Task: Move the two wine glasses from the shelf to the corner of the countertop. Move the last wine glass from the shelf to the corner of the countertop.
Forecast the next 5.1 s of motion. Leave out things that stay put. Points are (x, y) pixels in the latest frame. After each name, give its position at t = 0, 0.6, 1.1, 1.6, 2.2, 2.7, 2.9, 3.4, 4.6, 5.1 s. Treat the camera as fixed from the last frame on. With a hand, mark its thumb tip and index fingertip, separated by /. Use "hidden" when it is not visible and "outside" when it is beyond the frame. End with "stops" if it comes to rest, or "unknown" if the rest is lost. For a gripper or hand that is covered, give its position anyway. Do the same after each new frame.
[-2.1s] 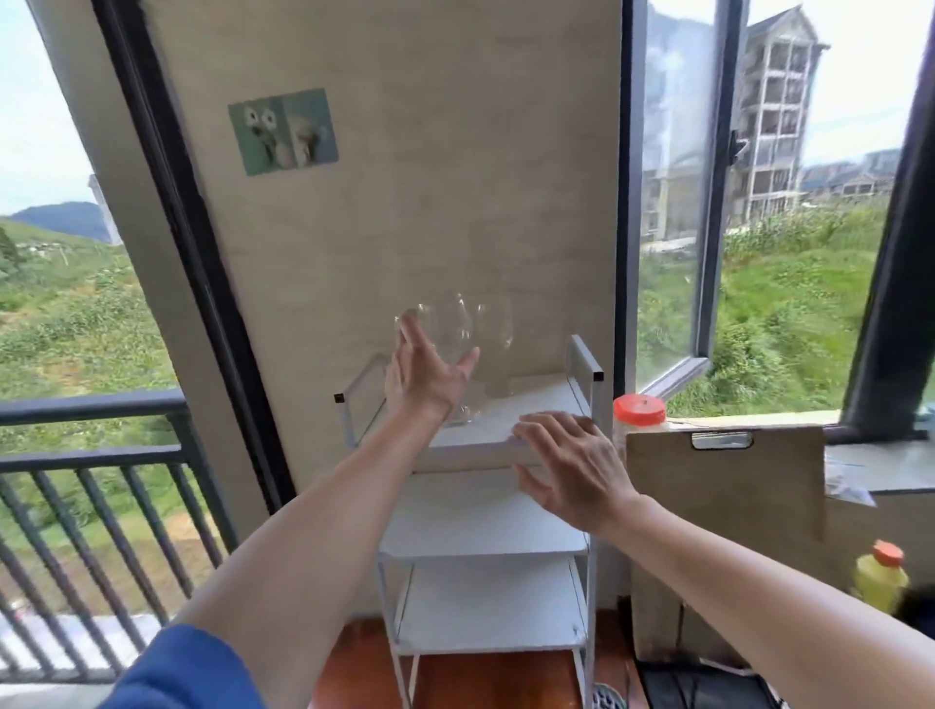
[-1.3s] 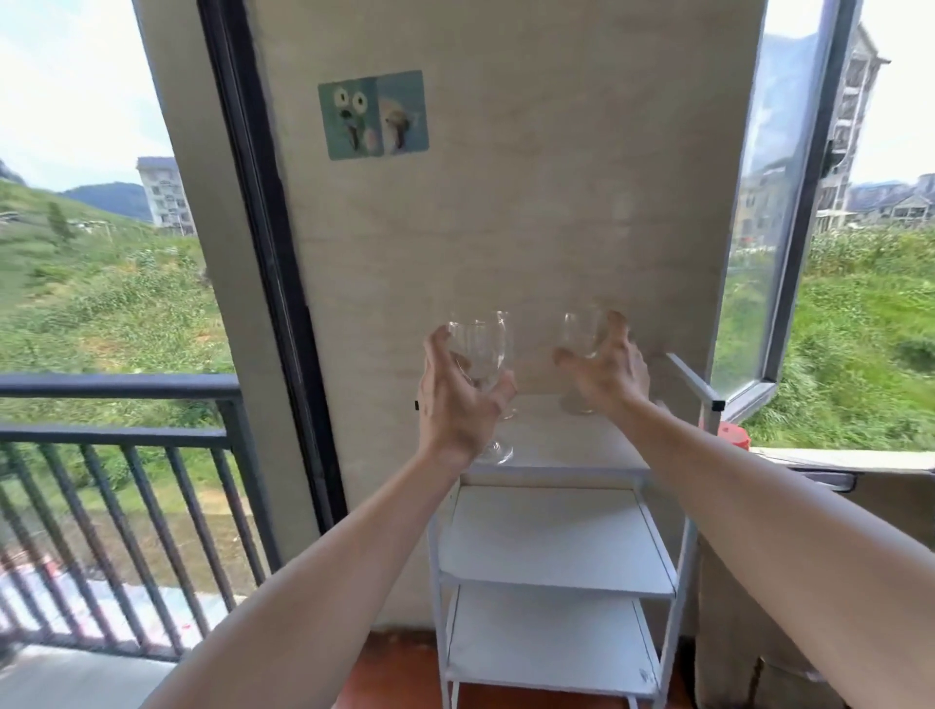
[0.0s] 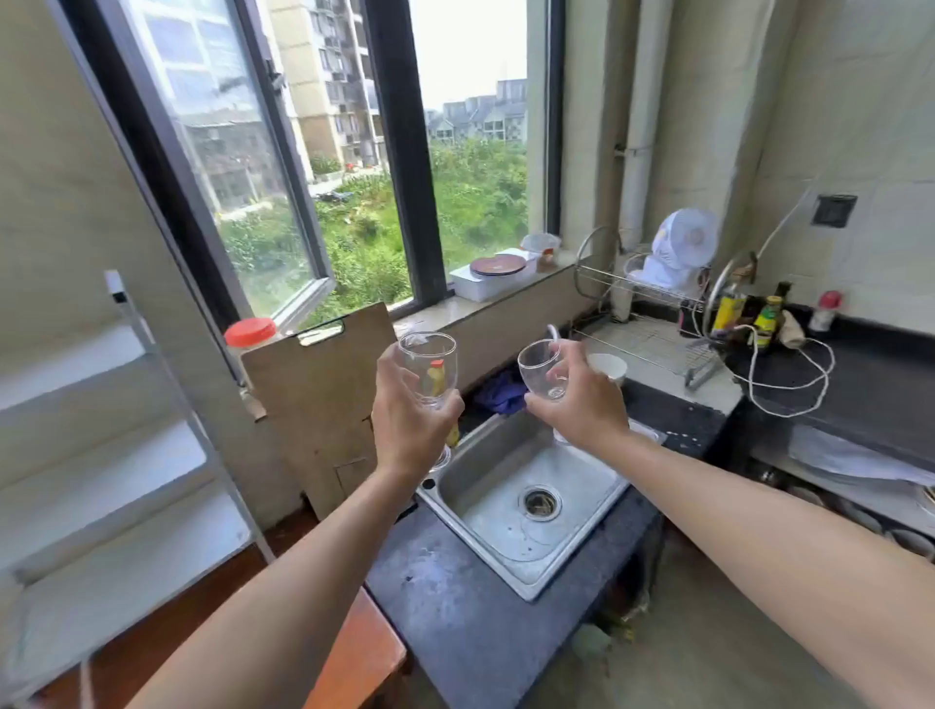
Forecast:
clear wine glass: (430, 380) (783, 345) outside outside outside outside outside outside outside hidden
small clear wine glass: (546, 379) (886, 398) outside outside outside outside outside outside outside hidden
left hand: (459, 389)/(410, 347) (770, 387)/(738, 340) outside outside outside outside outside outside outside outside
right hand: (527, 394)/(548, 350) (854, 413)/(897, 379) outside outside outside outside outside outside outside outside

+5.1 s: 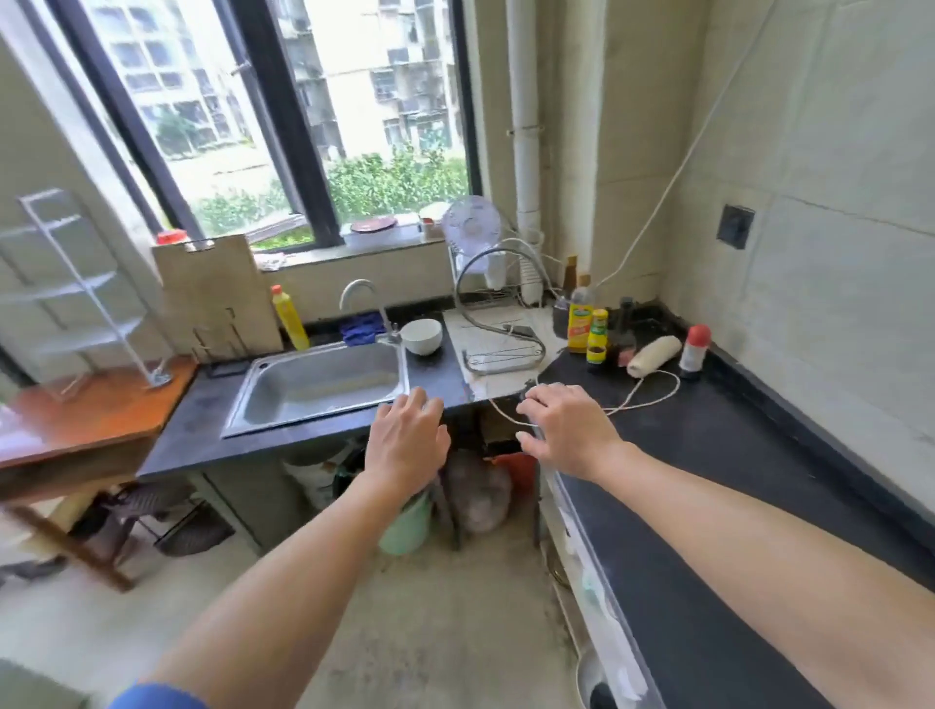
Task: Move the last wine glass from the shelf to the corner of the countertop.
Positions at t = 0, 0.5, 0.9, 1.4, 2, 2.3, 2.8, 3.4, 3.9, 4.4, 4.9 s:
clear wine glass: hidden outside outside outside outside outside outside outside outside outside (157, 342)
left hand: (443, 424)/(434, 417) (93, 486)/(83, 481) outside outside outside outside outside outside outside outside (139, 351)/(144, 325)
right hand: (526, 443)/(533, 421) (198, 461)/(198, 433) (56, 453)/(46, 427) outside outside outside outside outside/(5, 224) outside (55, 311)/(72, 310) (167, 400)/(185, 401)

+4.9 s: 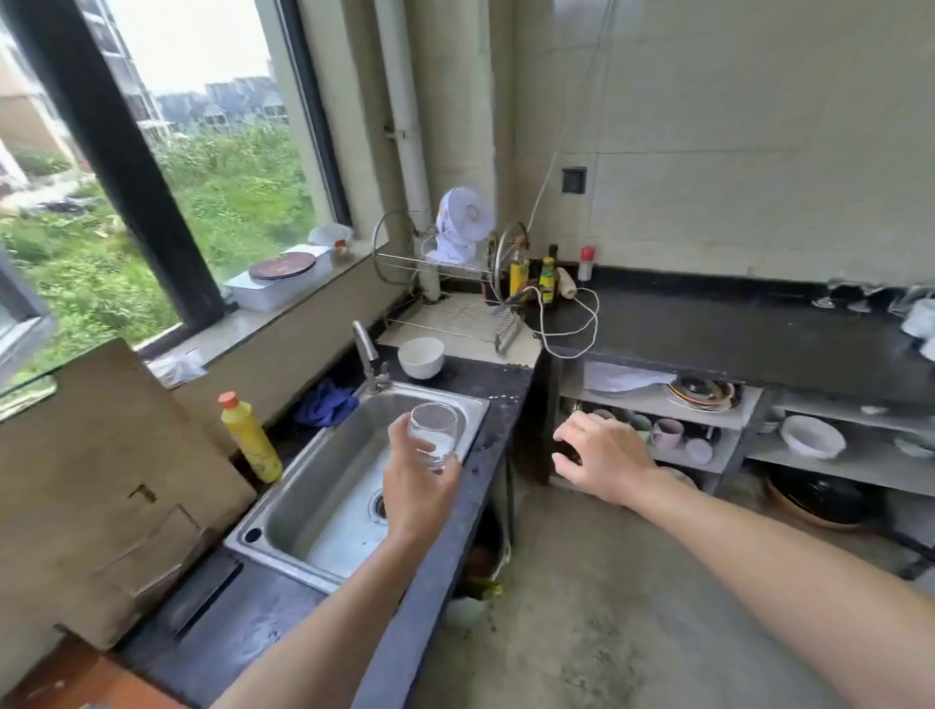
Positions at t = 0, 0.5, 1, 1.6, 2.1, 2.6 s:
clear wine glass: (434, 437) (664, 365) (814, 312) (847, 261) (853, 259) (840, 282)
left hand: (451, 455)/(420, 417) (685, 373)/(662, 340) (835, 323)/(818, 292) (858, 267)/(850, 247) (865, 263)/(856, 246) (857, 282)/(843, 269)
right hand: (559, 461)/(565, 448) (772, 427)/(786, 422) (921, 365)/(931, 362) (931, 298)/outside (911, 305)/(916, 305) (873, 346)/(872, 338)

